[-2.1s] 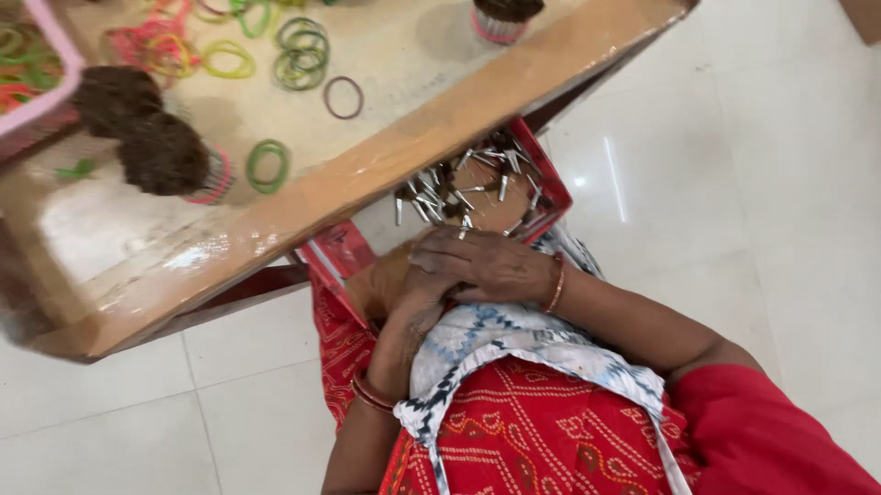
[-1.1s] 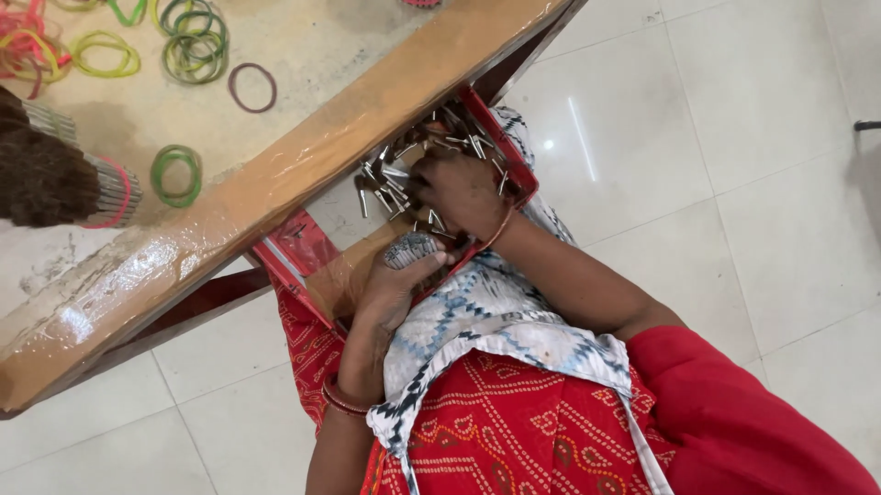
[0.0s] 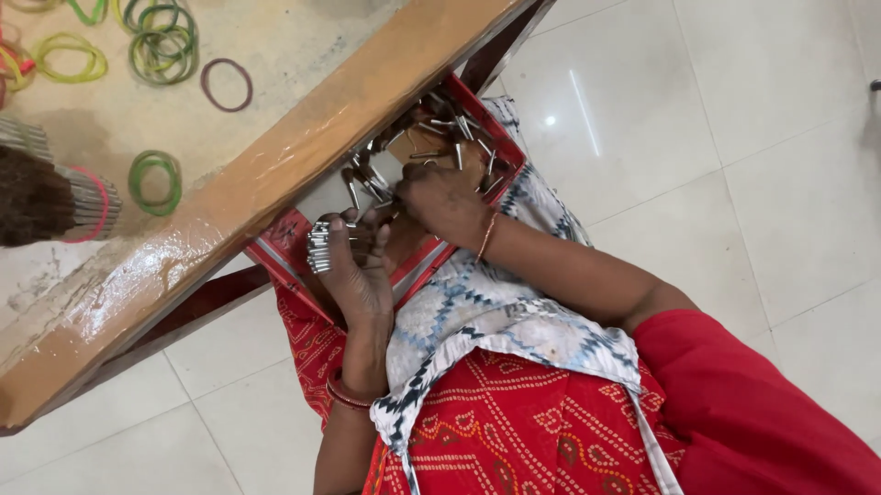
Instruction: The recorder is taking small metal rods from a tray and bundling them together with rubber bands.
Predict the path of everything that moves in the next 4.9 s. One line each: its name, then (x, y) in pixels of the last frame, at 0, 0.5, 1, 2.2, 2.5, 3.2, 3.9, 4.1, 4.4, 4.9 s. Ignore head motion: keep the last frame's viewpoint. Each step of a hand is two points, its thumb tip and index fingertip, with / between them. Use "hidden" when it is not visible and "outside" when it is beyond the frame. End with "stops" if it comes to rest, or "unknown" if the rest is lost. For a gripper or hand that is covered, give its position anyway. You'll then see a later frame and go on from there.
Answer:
bundle of metal-ferrule brush tips: (330, 245) (357, 236) (331, 244) (334, 242) (355, 230) (390, 235) (339, 239) (349, 239) (361, 226) (391, 243)
left hand: (338, 223)/(342, 217) (376, 225)/(377, 219) (346, 227)/(344, 218) (347, 223)/(349, 216) (364, 224)/(375, 218) (419, 236)/(416, 220) (360, 224)/(367, 219) (366, 225)/(368, 218) (379, 221)/(383, 209) (428, 251)/(422, 227)
right hand: (412, 202)/(412, 200) (395, 249)/(385, 227) (388, 181)/(384, 172) (373, 202)/(370, 192) (396, 234)/(382, 215) (394, 179)/(387, 163) (419, 183)/(415, 173) (403, 203)/(404, 190) (410, 259)/(390, 248) (415, 304)/(363, 244)

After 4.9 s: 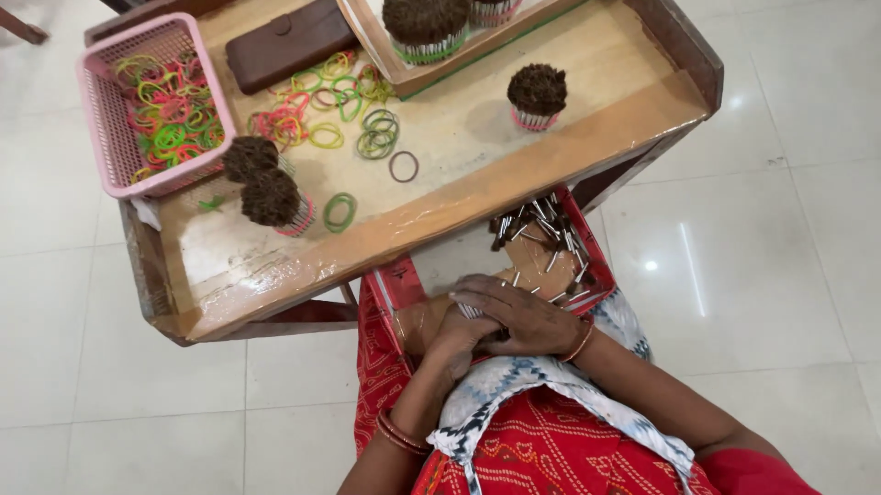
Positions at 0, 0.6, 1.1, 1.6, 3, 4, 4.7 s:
bundle of metal-ferrule brush tips: (471, 309) (472, 318) (445, 309) (444, 306) (427, 310) hidden (453, 313)
left hand: (501, 321)/(499, 301) (491, 326)/(493, 313) (462, 298)/(455, 288) (462, 297)/(457, 290) (440, 297)/(443, 296) (487, 315)/(482, 296) (474, 309)/(472, 302)
right hand: (486, 356)/(457, 293) (490, 336)/(474, 278) (507, 291)/(519, 281) (521, 294)/(510, 272) (504, 288)/(505, 279) (481, 346)/(447, 306) (528, 311)/(529, 309)

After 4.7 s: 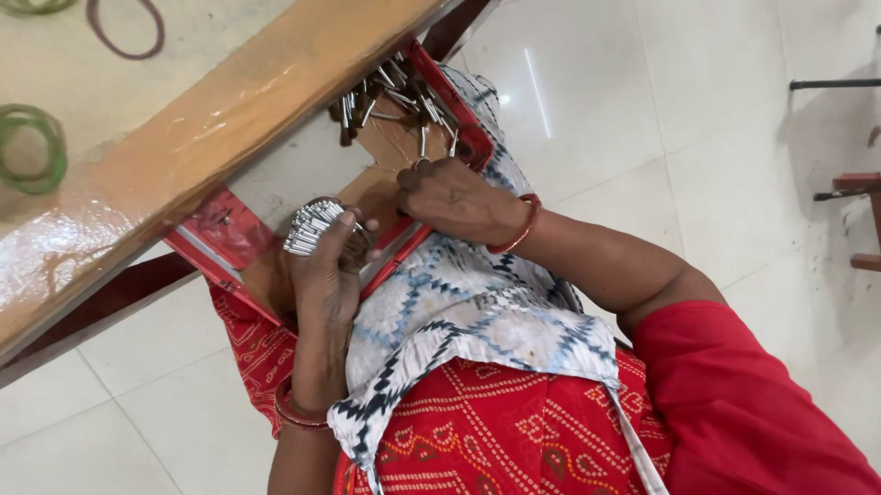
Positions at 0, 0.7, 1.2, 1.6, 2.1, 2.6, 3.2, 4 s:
bundle of metal-ferrule brush tips: (319, 228) (330, 224) (317, 223) (310, 220) (299, 225) (289, 223) (293, 225) (313, 235)
left hand: (348, 218)/(343, 207) (361, 218)/(364, 216) (346, 212)/(349, 208) (343, 210)/(342, 201) (330, 212)/(328, 203) (314, 208)/(319, 202) (329, 209)/(317, 202) (352, 235)/(343, 208)
right hand: (420, 205)/(421, 202) (451, 120)/(451, 117) (393, 160)/(396, 143) (369, 231)/(370, 210) (387, 235)/(350, 226) (388, 161)/(384, 153) (364, 230)/(359, 212) (359, 300)/(295, 224)

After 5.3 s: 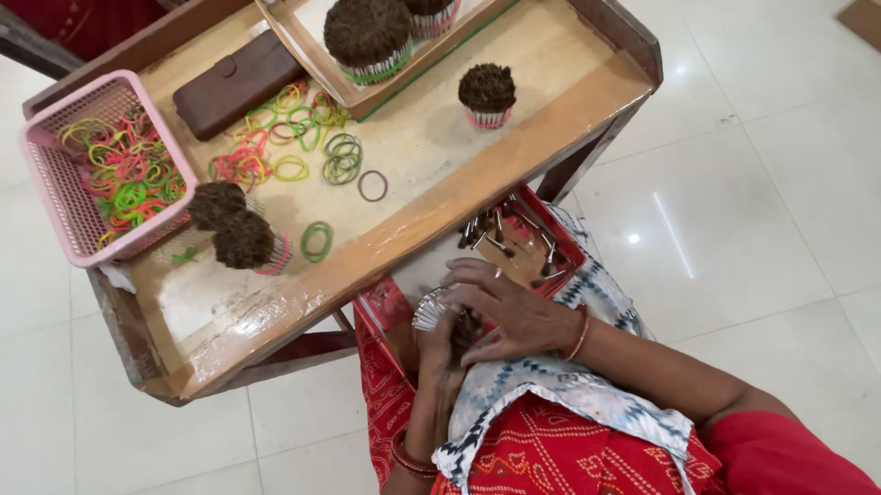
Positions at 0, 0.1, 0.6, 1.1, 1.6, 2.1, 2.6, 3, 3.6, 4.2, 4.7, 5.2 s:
bundle of metal-ferrule brush tips: (436, 309) (449, 315) (425, 314) (419, 318) (434, 316) (424, 320) (437, 332) (449, 317) (448, 315) (440, 318) (435, 316) (431, 314)
left hand: (451, 303)/(455, 294) (459, 301)/(461, 291) (449, 305)/(449, 299) (439, 305)/(441, 301) (459, 312)/(446, 300) (445, 309)/(445, 304) (469, 333)/(460, 309) (476, 319)/(477, 315) (471, 314)/(465, 305) (463, 314)/(463, 310) (457, 309)/(457, 306) (452, 310)/(447, 306)
right hand: (462, 353)/(445, 305) (464, 358)/(426, 302) (510, 233)/(507, 225) (502, 260)/(497, 245) (476, 322)/(472, 304) (483, 308)/(475, 291) (469, 355)/(430, 314) (552, 256)/(546, 246) (499, 302)/(498, 290) (498, 293)/(496, 283) (459, 238)/(483, 232) (466, 310)/(467, 297)

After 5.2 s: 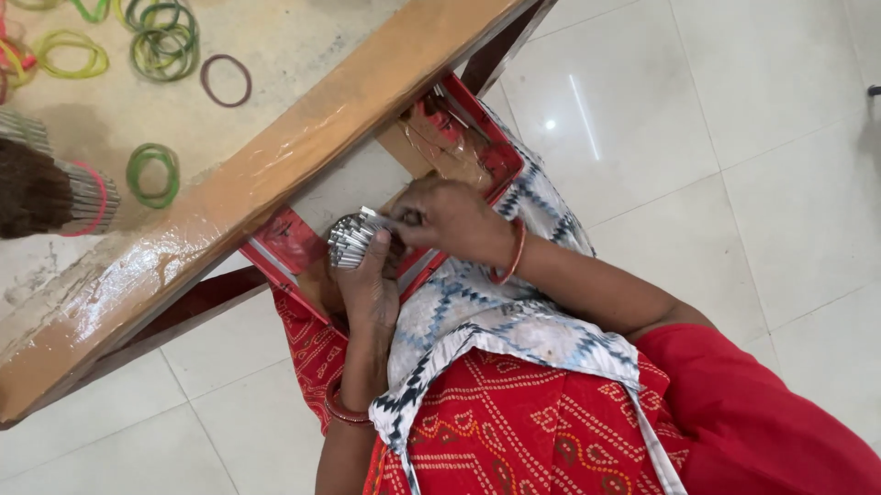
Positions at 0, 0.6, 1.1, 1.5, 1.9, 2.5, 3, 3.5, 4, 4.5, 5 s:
bundle of metal-ferrule brush tips: (354, 241) (346, 244) (379, 246) (379, 241) (379, 235) (388, 227) (395, 220) (363, 223) (373, 226) (369, 236) (399, 234)
dark purple rubber band: (226, 80) (226, 80) (226, 80) (226, 80) (226, 80) (226, 80) (226, 80) (343, 152) (414, 197) (420, 203) (371, 251)
left hand: (380, 235)/(374, 230) (372, 231)/(372, 225) (401, 247)/(397, 230) (403, 267)/(403, 250) (408, 244)/(404, 213) (412, 244)/(399, 211) (428, 228)/(416, 201) (388, 216)/(376, 194) (407, 232)/(385, 201) (409, 247)/(382, 211) (431, 230)/(371, 179)
right hand: (397, 235)/(397, 219) (422, 183)/(418, 170) (401, 295)/(357, 234) (413, 285)/(362, 249) (413, 282)/(364, 231) (409, 280)/(357, 243) (332, 110)/(312, 81) (412, 199)/(412, 203) (422, 204)/(419, 207) (442, 167)/(415, 158) (387, 280)/(369, 204)

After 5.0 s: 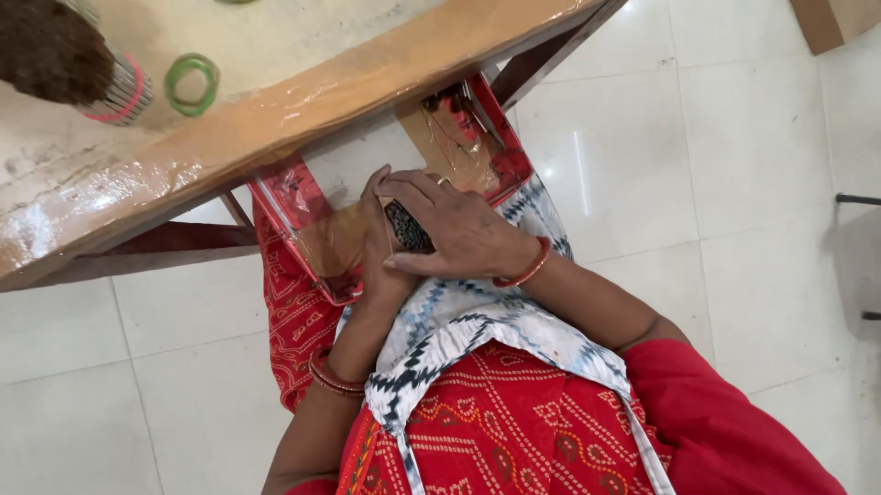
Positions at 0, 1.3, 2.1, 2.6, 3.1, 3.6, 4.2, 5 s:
bundle of metal-ferrule brush tips: (406, 227) (380, 202) (398, 222) (421, 220) (413, 125) (404, 6) outside outside
dark purple rubber band: (387, 227) hidden (405, 214) (424, 214) hidden hidden hidden (351, 3)
red taped cardboard tray: (390, 182) (390, 182) (390, 182) (390, 182) (390, 182) (390, 182) (413, 179) (462, 170)
left hand: (437, 227)/(387, 169) (419, 212)/(396, 186) (456, 236)/(389, 177) (446, 223)/(407, 190) (419, 204)/(400, 176) (419, 202)/(417, 182) (460, 219)/(460, 210) (526, 256)/(521, 233)
right hand: (391, 266)/(385, 189) (427, 195)/(392, 147) (416, 174)/(401, 182) (429, 178)/(422, 183) outside outside outside (495, 116)/(517, 130)

